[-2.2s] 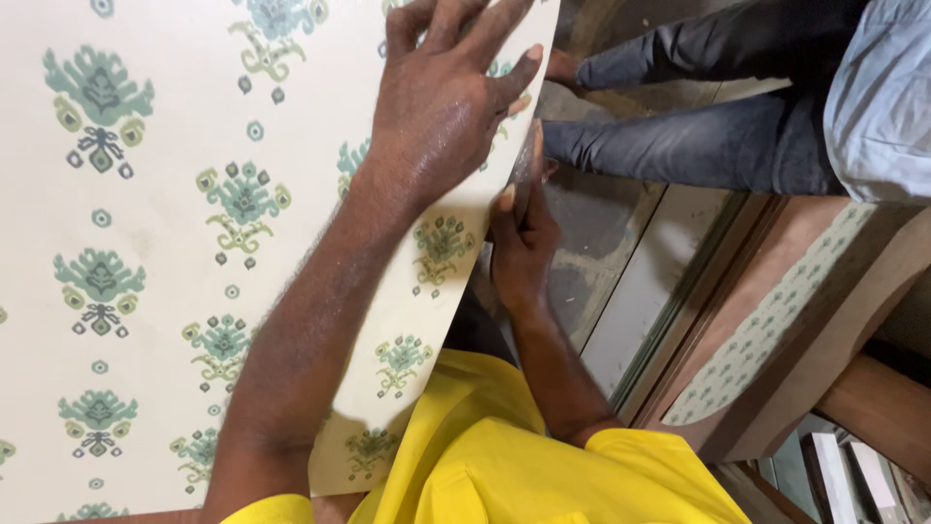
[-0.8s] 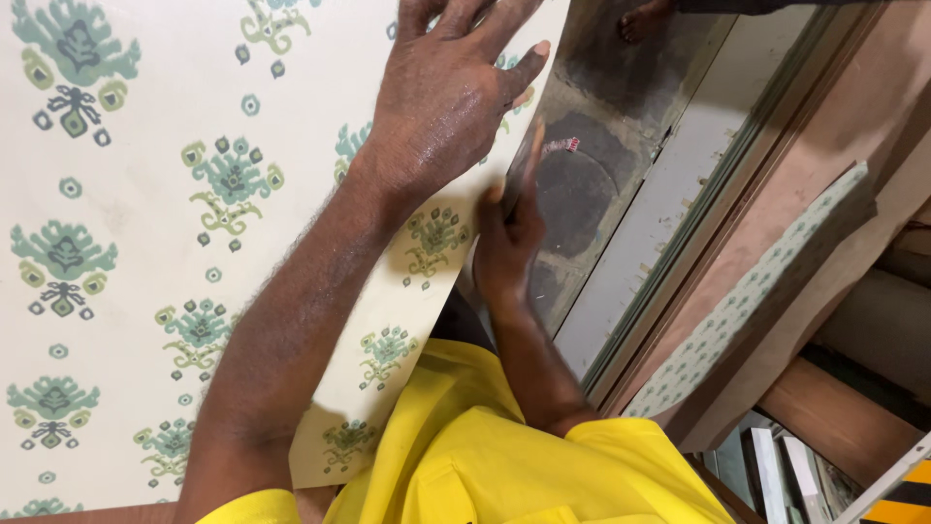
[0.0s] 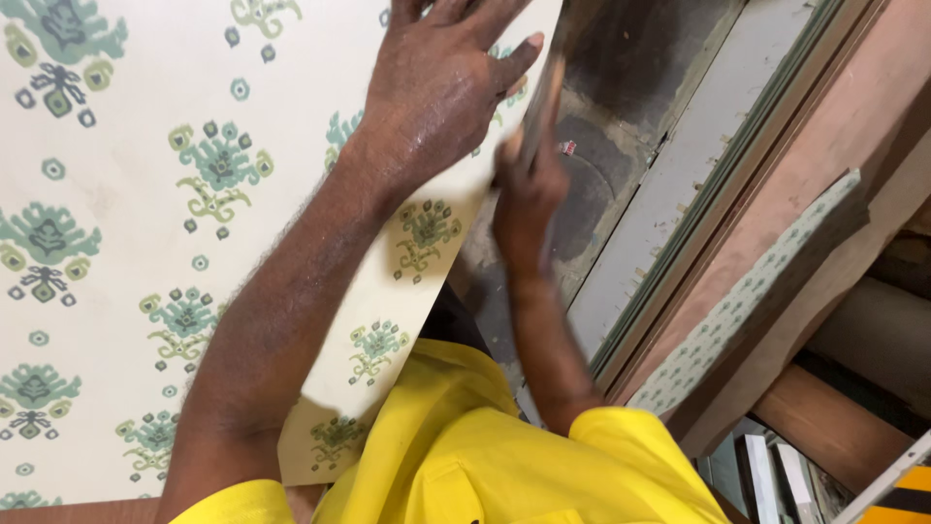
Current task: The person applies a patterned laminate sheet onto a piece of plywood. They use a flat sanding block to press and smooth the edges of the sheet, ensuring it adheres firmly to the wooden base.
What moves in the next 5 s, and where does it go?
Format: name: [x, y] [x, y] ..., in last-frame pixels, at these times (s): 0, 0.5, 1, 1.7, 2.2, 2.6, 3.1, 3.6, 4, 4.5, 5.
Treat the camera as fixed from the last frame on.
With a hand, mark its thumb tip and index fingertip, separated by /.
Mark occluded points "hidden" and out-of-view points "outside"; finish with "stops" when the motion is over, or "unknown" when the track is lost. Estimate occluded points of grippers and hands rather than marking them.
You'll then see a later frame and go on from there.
flat grey sanding block: [538, 105] [549, 74] [532, 97] [509, 157] [516, 154] [540, 82] [527, 124] [529, 127] [533, 76] [529, 103] [533, 85]
cream laminate sheet with green floral pattern: [215, 157] [216, 158] [221, 160] [232, 102] [272, 67] [273, 66] [290, 64] [283, 73] [264, 67] [257, 55] [245, 55]
left hand: [478, 69]/[529, 47] [499, 68]/[532, 32] [505, 75]/[515, 12] [502, 68]/[497, 40] [516, 48]/outside [513, 49]/outside [534, 36]/outside [525, 46]/outside [514, 50]/outside [507, 28]/outside [504, 38]/outside
right hand: [510, 135]/[529, 92] [519, 111]/[545, 57] [506, 110]/[542, 75] [492, 177]/[529, 141] [494, 163]/[521, 131] [513, 124]/[526, 96] [510, 122]/[517, 129] [532, 83]/[525, 64] [525, 62]/[530, 46] [510, 98]/[543, 59] [525, 68]/[530, 41]

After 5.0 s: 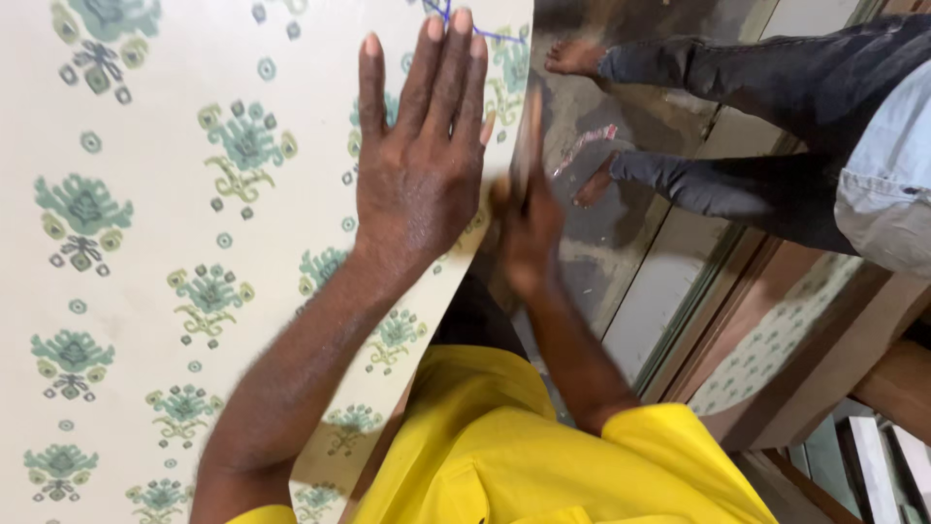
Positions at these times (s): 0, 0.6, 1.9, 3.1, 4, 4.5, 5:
flat grey sanding block: [522, 146] [523, 164] [587, 219] [541, 266] [487, 263] [474, 295] [456, 319]
cream laminate sheet with green floral pattern: [230, 196] [235, 204] [209, 218] [172, 292] [171, 217] [192, 233] [214, 287]
left hand: [478, 117]/[467, 51] [483, 121]/[471, 51] [488, 128]/[480, 72] [429, 214]/[474, 193] outside [241, 34]/outside [510, 143]/[486, 72]
right hand: [507, 136]/[518, 96] [508, 142]/[518, 112] [584, 222]/[598, 187] [537, 281]/[547, 249] [491, 291]/[465, 247] [478, 310]/[460, 277] [457, 346]/[443, 309]

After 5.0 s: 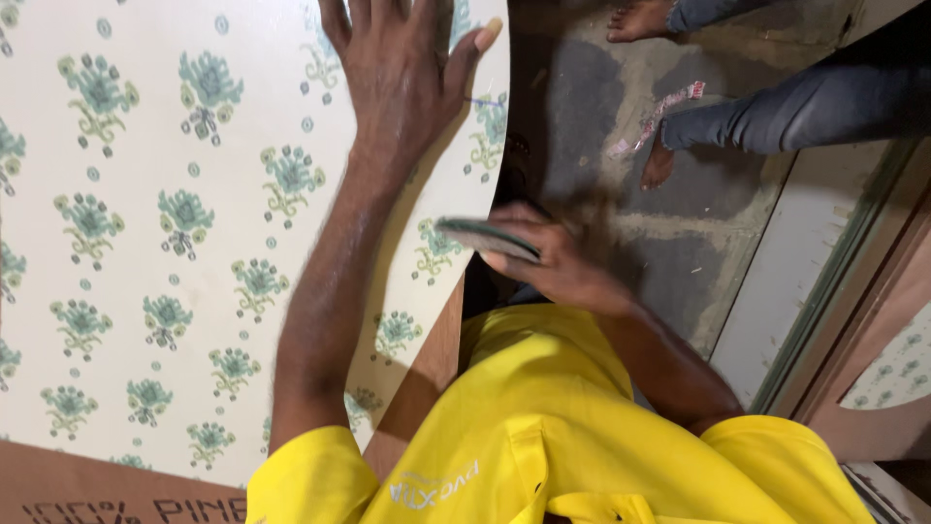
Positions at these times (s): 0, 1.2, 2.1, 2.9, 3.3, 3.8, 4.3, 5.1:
flat grey sanding block: [487, 239] [519, 94] [502, 86] [506, 63] [545, 9] [511, 111] [532, 99] [523, 61]
cream laminate sheet with green floral pattern: [247, 182] [219, 155] [218, 154] [220, 158] [220, 153] [221, 165] [211, 151] [234, 149]
left hand: [490, 24]/outside [474, 19]/outside [476, 30]/outside [479, 31]/outside [477, 43]/outside [468, 37]/outside [461, 29]/outside [476, 40]/outside
right hand: [488, 264]/[475, 232] [501, 127]/[534, 50] [476, 112]/[513, 34] [479, 82]/[511, 1] [522, 51]/[539, 6] [489, 103]/[525, 40] [520, 131]/[549, 76] [502, 99]/[538, 39]

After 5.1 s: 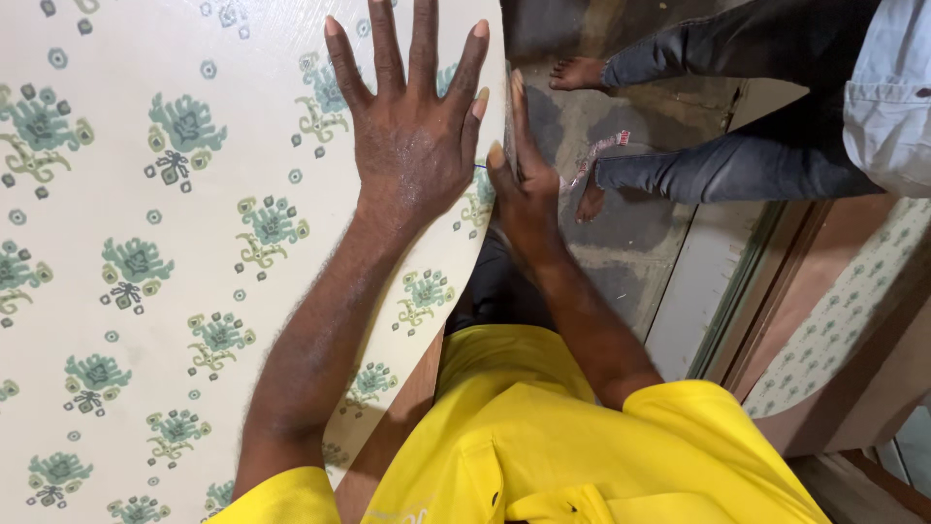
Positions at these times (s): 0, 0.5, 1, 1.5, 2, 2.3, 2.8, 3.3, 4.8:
flat grey sanding block: [511, 124] [508, 132] [514, 121] [512, 120] [500, 121] [498, 132] [495, 176] [495, 129] [484, 182]
cream laminate sheet with green floral pattern: [225, 196] [214, 189] [206, 185] [201, 188] [202, 190] [205, 187] [207, 178] [197, 168] [196, 159]
left hand: [472, 105]/[472, 40] [473, 91]/[472, 24] [476, 89]/[476, 19] [473, 87]/[472, 13] [471, 104]/[473, 34] [464, 104]/[469, 34] [469, 103]/[477, 34] [468, 91]/[478, 17] [453, 77]/[466, 13]
right hand: [492, 156]/[522, 105] [490, 161]/[522, 93] [491, 135]/[519, 62] [504, 138]/[521, 78] [484, 155]/[507, 98] [482, 174]/[511, 112] [474, 196]/[513, 135] [476, 155]/[510, 86] [456, 199]/[497, 141]

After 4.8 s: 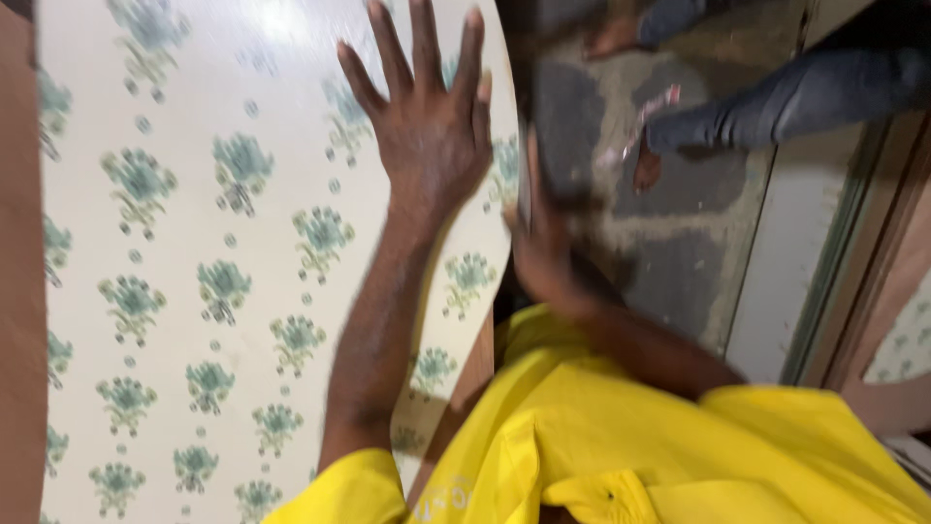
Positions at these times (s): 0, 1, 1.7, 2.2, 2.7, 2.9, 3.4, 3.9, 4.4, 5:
flat grey sanding block: [524, 178] [524, 142] [573, 218] [560, 293] [512, 238] [504, 255] [492, 248] [485, 249] [489, 249] [578, 142]
cream laminate sheet with green floral pattern: [274, 204] [260, 206] [249, 232] [259, 281] [277, 262] [271, 257] [265, 241] [260, 230] [262, 246] [259, 246]
left hand: [476, 86]/[474, 26] [476, 83]/[468, 20] [473, 87]/[457, 20] [217, 109]/[102, 96] [224, 84]/[81, 64] [236, 78]/[107, 38] [228, 86]/[121, 29] [212, 77]/[112, 17] [486, 85]/[486, 45] [498, 74]/[489, 22]
right hand: [497, 199]/[532, 135] [509, 174]/[531, 111] [569, 243]/[577, 191] [569, 295]/[528, 268] [514, 242]/[499, 227] [510, 257]/[494, 247] [496, 253]/[487, 244] [489, 256]/[483, 245] [493, 256]/[483, 243] [577, 156]/[567, 131]

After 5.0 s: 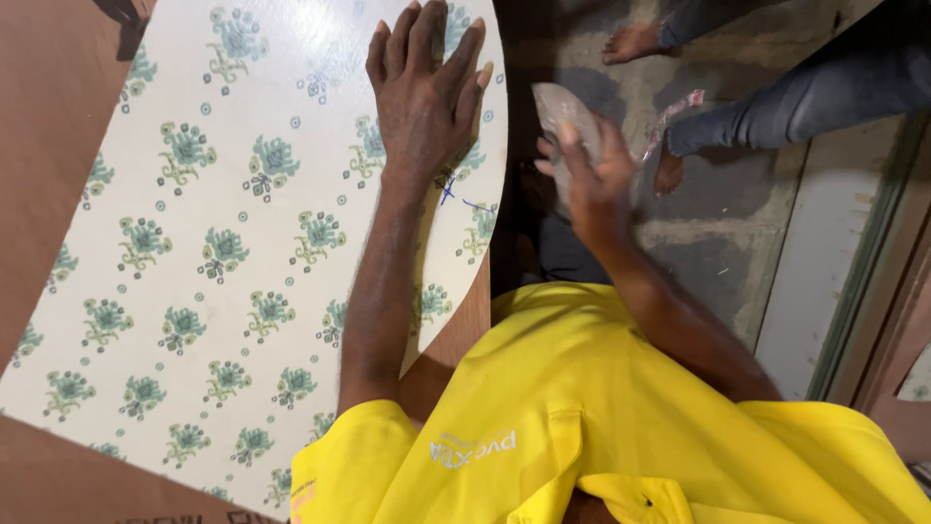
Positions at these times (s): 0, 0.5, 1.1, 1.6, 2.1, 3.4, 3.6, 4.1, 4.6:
flat grey sanding block: [564, 128] [521, 106] [507, 69] [507, 107] [493, 75] [496, 30] [487, 80] [495, 46] [489, 10]
cream laminate sheet with green floral pattern: [276, 196] [269, 187] [271, 173] [258, 179] [259, 175] [258, 173] [257, 177] [256, 172] [265, 173]
left hand: [490, 62]/[482, 16] [482, 64]/[470, 12] [463, 66]/[460, 10] [459, 57]/[450, 2] [458, 56]/outside [456, 65]/[438, 8] [456, 54]/outside [457, 54]/outside [456, 60]/[441, 8]
right hand: [561, 139]/[557, 119] [507, 119]/[529, 74] [492, 114]/[517, 64] [487, 134]/[511, 88] [478, 100]/[501, 41] [477, 65]/[487, 32] [472, 100]/[489, 40] [479, 73]/[500, 14] [478, 56]/outside

